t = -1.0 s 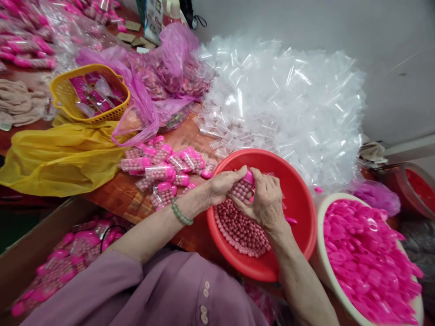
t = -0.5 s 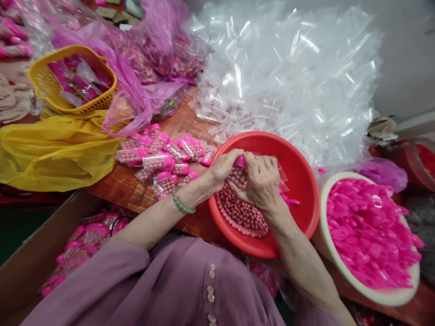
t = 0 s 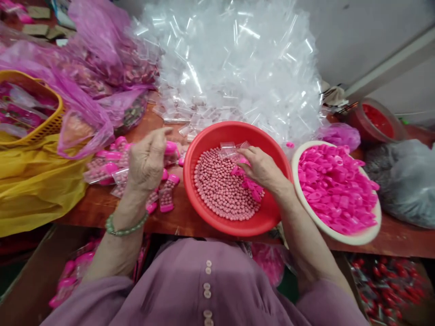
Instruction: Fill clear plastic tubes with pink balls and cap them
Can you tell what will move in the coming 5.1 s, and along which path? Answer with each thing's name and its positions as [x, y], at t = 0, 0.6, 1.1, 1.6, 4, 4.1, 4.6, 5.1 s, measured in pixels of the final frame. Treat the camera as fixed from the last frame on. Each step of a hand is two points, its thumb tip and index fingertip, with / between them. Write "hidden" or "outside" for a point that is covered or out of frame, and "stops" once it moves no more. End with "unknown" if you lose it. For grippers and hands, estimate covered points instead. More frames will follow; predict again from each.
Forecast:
pink-capped tube of pink balls: [169, 182] [95, 210] stops
clear plastic tube: [229, 149] [224, 151] [233, 153] [222, 170] [217, 193] [217, 192] [220, 174] [224, 176]
left hand: [164, 133]/[175, 135] [210, 165]/[213, 161] [209, 169]/[212, 174] [204, 170]/[210, 172] unknown
right hand: [237, 163]/[233, 152] [228, 151]/[227, 146] [230, 153]/[228, 147] [223, 170]/[220, 169] [210, 192]/[215, 192] [210, 190]/[216, 191] [221, 172]/[226, 179] unknown

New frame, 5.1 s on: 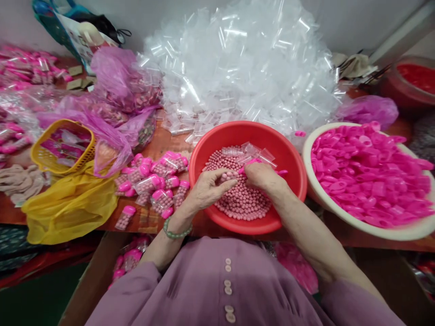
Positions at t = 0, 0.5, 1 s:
clear plastic tube: [226, 177] [213, 168] [215, 170]
left hand: [238, 182]/[238, 178] [228, 166]/[225, 166] [234, 173]/[221, 174]

